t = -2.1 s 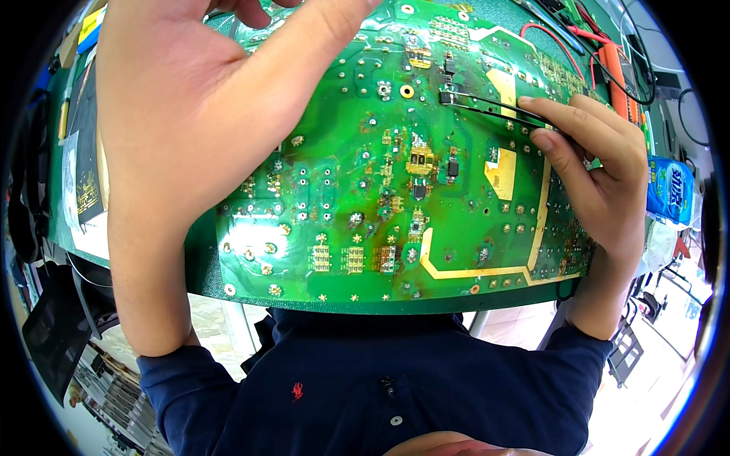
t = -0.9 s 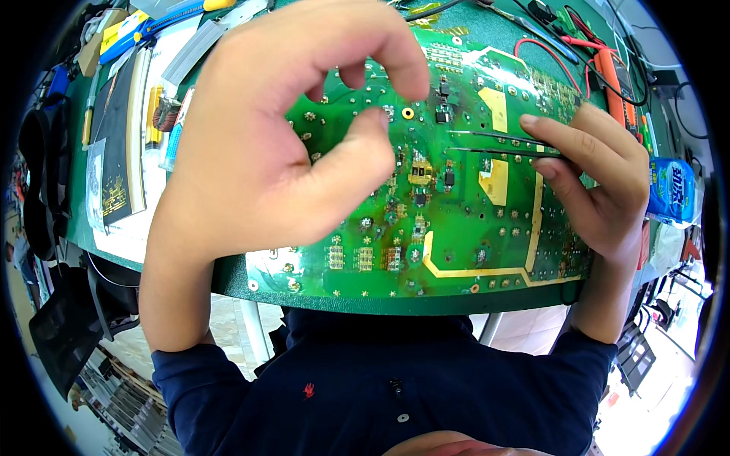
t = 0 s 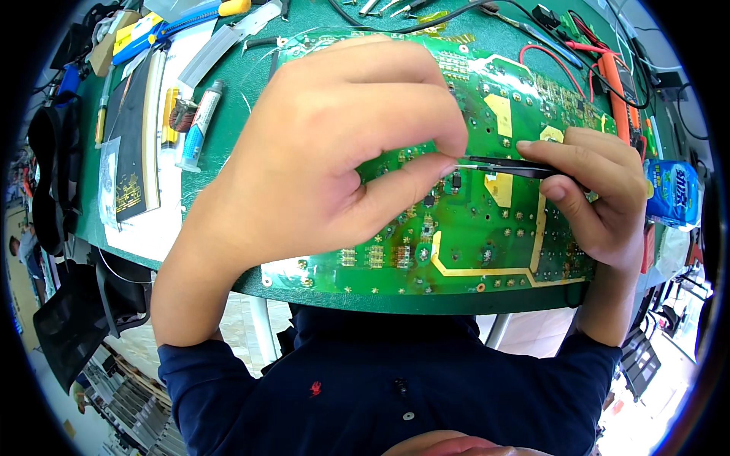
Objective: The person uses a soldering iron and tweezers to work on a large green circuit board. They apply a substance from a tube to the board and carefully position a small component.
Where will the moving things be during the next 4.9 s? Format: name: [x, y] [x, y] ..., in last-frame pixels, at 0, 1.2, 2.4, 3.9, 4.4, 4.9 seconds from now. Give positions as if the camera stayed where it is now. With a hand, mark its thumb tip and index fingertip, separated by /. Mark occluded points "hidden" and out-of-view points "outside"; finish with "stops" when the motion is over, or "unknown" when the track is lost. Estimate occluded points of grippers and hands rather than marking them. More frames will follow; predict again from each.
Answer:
black tweezers: [519, 168] [515, 134] [510, 131] hidden [514, 130] [510, 135]
left hand: [420, 157]/[438, 141] [272, 58]/[264, 32] [249, 78]/[248, 53] [245, 85]/[256, 55] [258, 77]/[277, 46] [365, 93]/[415, 83]
right hand: [541, 187]/[534, 147] [539, 154]/[530, 121] [541, 151]/[532, 122] unknown

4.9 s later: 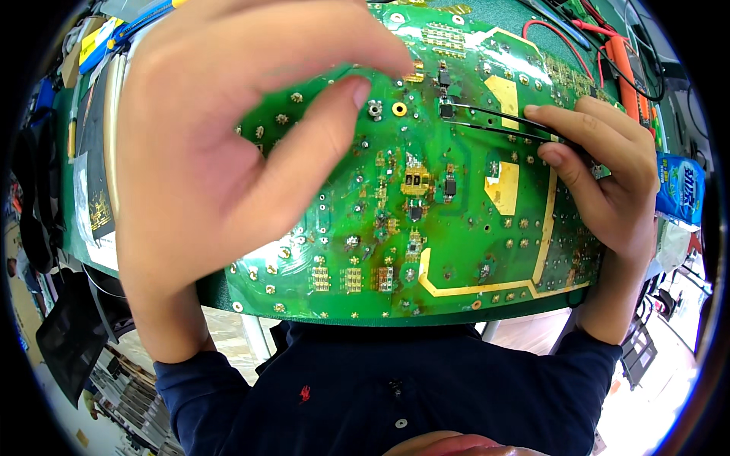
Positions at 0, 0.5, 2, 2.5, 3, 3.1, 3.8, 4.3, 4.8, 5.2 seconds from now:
black tweezers: [511, 124] [509, 125] hidden hidden hidden hidden [514, 115] [510, 149] [502, 146] [512, 144]
left hand: [321, 84]/[387, 65] [350, 109]/[422, 91] [366, 110]/[395, 61] [364, 108]/[393, 63] unknown

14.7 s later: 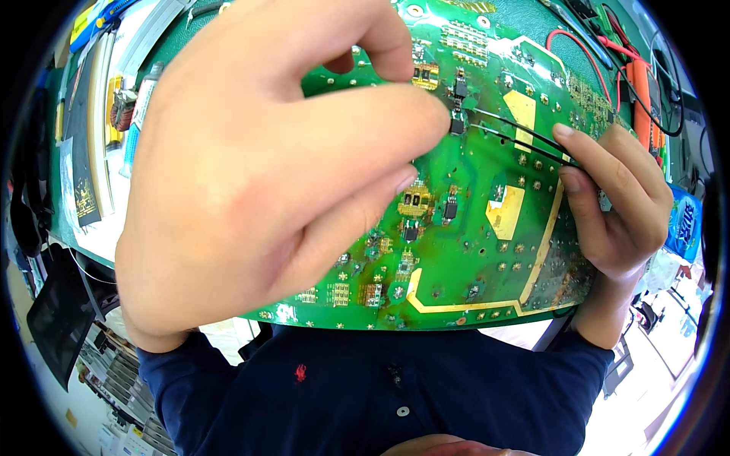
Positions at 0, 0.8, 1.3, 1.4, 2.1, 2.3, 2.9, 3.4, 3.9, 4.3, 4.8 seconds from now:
black tweezers: [527, 138] [517, 139] [514, 136] [515, 136] [518, 156] [517, 154] [516, 152] [516, 151] [520, 156] [513, 150] [512, 175]
right hand: [566, 168]/[567, 125] [558, 165]/[556, 124] [554, 164]/[554, 121] [554, 164]/[554, 121] [559, 178]/[561, 136] [558, 176]/[559, 137] [557, 173]/[559, 133] [556, 172]/[559, 131] [556, 175]/[559, 133] [553, 172]/[553, 130] [546, 192]/[552, 148]

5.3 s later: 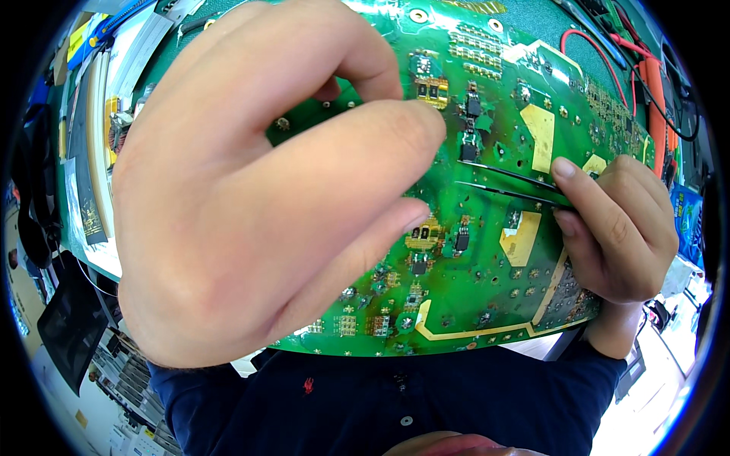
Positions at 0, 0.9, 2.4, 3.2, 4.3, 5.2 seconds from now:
black tweezers: [522, 187] [528, 181] [567, 124] [566, 123] [566, 122] [559, 126]
small black chip component: [469, 152] [469, 152] [456, 155] [446, 112] [454, 162] [459, 153]
left hand: [392, 210]/[420, 117] [375, 202]/[407, 128] [408, 137]/[423, 127] [391, 90]/[442, 87] [390, 159]/[429, 136] [403, 147]/[436, 128]
right hand: [558, 208]/[564, 155] [568, 203]/[572, 153] [592, 156]/[594, 120] [595, 156]/[599, 120] [599, 163]/[602, 121] [598, 167]/[594, 116]

